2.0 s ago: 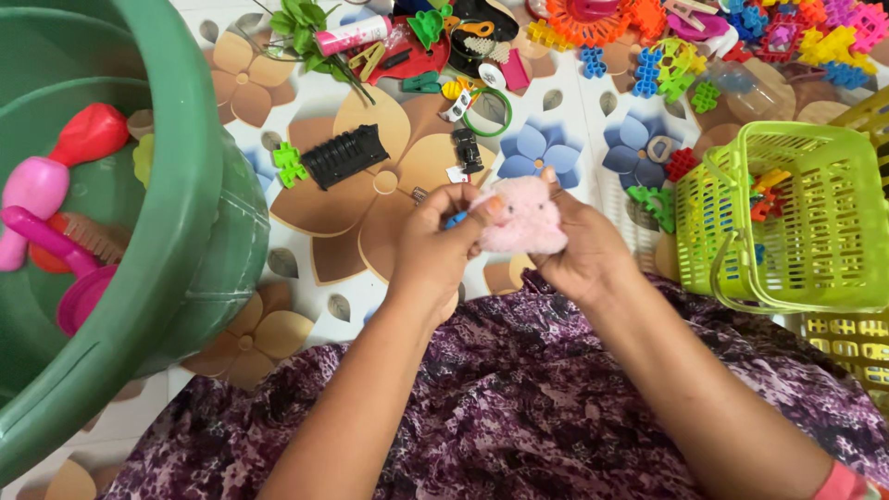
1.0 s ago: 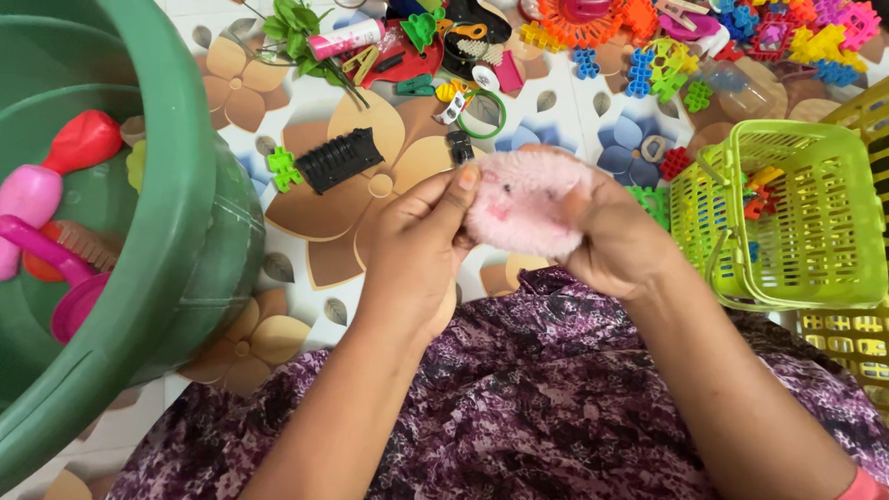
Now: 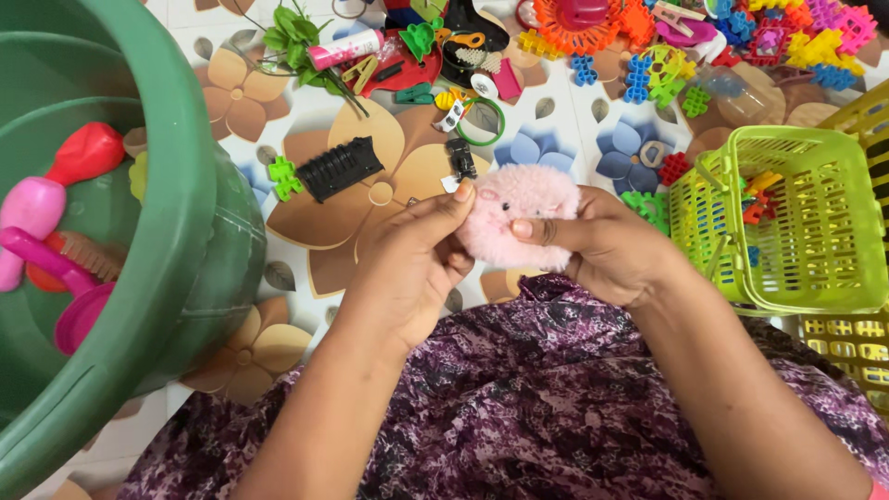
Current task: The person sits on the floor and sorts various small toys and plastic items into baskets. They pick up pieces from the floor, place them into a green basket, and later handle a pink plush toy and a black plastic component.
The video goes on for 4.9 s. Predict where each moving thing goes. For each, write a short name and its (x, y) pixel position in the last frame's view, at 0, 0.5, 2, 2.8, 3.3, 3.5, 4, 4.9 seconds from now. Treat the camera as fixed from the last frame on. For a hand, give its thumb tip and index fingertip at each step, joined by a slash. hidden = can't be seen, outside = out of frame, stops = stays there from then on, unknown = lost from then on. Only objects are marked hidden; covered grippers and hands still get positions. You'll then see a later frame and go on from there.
pink fluffy plush toy with black plastic back: (518, 217) (529, 198) (513, 200) (504, 187) (486, 173) (480, 167) (503, 188) (487, 206)
left hand: (459, 192)/(474, 200) (496, 234)/(500, 188) (482, 224)/(483, 211) (463, 215)/(475, 208) (450, 209)/(453, 195) (455, 214)/(456, 197) (484, 234)/(485, 224) (471, 235)/(470, 220)
right hand: (523, 228)/(499, 202) (553, 198)/(527, 188) (517, 216)/(504, 196) (534, 221)/(512, 198) (519, 202)/(509, 175) (520, 197)/(504, 208) (529, 203)/(513, 209) (507, 224)/(519, 212)

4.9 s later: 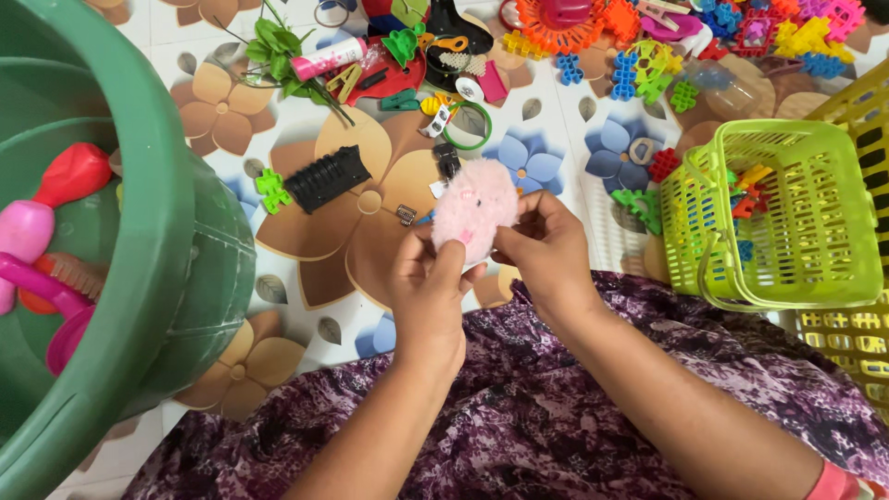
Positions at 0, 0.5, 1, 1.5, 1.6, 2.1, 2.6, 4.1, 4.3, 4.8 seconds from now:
pink fluffy plush toy with black plastic back: (474, 210) (450, 201) (459, 201) (463, 196) (462, 196) (411, 153) (453, 185) (469, 194) (463, 191) (464, 188)
left hand: (458, 239)/(457, 225) (423, 224)/(422, 219) (437, 228)/(437, 222) (434, 218)/(436, 217) (433, 218)/(435, 214) (382, 193)/(381, 189) (436, 218)/(432, 209) (447, 226)/(443, 218) (438, 218)/(436, 214) (431, 214)/(432, 211)
right hand: (494, 226)/(507, 214) (536, 217)/(547, 215) (485, 216)/(488, 228) (491, 214)/(487, 209) (497, 218)/(489, 207) (489, 234)/(484, 237) (493, 207)/(494, 201) (496, 213)/(494, 216) (498, 212)/(508, 218) (502, 217)/(495, 211)

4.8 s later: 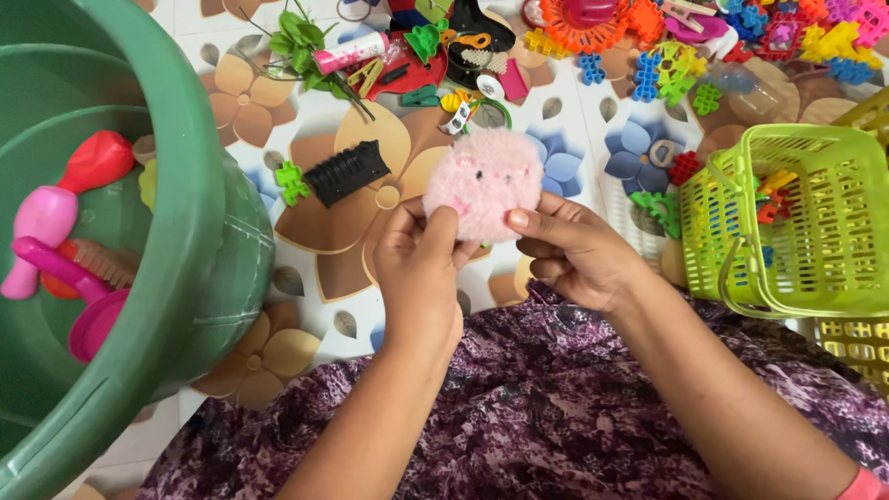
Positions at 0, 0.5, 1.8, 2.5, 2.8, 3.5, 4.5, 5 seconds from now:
pink fluffy plush toy with black plastic back: (483, 185) (486, 185) (480, 190) (482, 187) (481, 191) (479, 229) (488, 231) (468, 246)
left hand: (450, 210)/(450, 206) (449, 212)/(455, 203) (460, 222)/(458, 217) (457, 209)/(458, 208) (445, 209)/(445, 206) (427, 204)/(423, 203) (481, 222)/(492, 212) (453, 230)/(463, 234)
right hand: (521, 215)/(513, 209) (521, 212)/(506, 209) (517, 211)/(515, 216) (505, 221)/(494, 196) (501, 228)/(488, 219) (505, 250)/(499, 230) (548, 221)/(553, 214) (498, 302)/(515, 263)

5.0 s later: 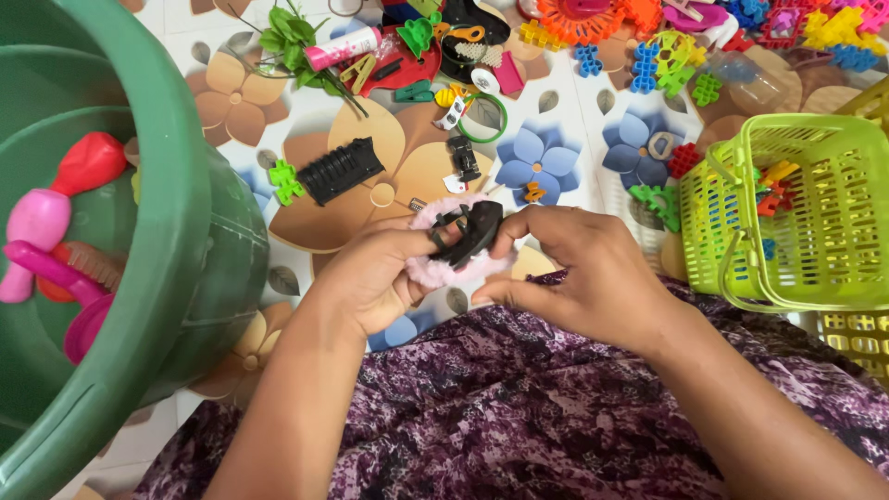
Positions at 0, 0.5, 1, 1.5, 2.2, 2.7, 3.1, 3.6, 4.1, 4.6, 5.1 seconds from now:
pink fluffy plush toy with black plastic back: (460, 240) (466, 257) (468, 254) (465, 232) (467, 206) (470, 211) (470, 221) (483, 225) (496, 225) stops
left hand: (444, 224)/(455, 227) (457, 243)/(475, 234) (461, 245)/(476, 239) (456, 224)/(490, 194) (484, 232)/(480, 183) (490, 236)/(490, 204) (490, 250)/(502, 213) (500, 250)/(508, 212) (503, 251)/(511, 231) (502, 250)/(509, 236) (499, 251)/(502, 231)
right hand: (491, 297)/(508, 257) (515, 294)/(498, 284) (529, 263)/(507, 258) (525, 265)/(508, 269) (513, 247)/(507, 245) (515, 245)/(522, 228) (526, 245)/(512, 234) (531, 234)/(520, 228) (546, 230)/(511, 222) (543, 219)/(514, 212) (538, 212)/(515, 207)

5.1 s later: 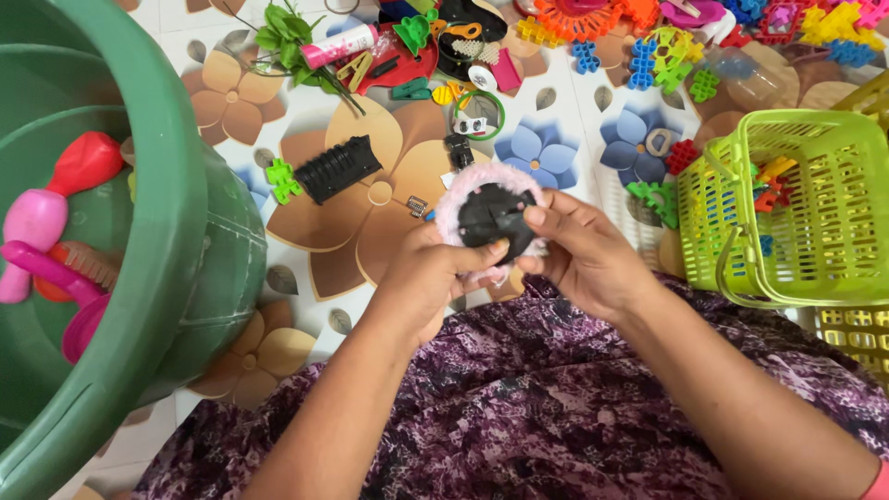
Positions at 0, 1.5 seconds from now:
pink fluffy plush toy with black plastic back: (490, 221) (452, 204)
left hand: (497, 249)/(500, 229) (449, 209)/(447, 205)
right hand: (535, 210)/(513, 206) (497, 238)/(497, 236)

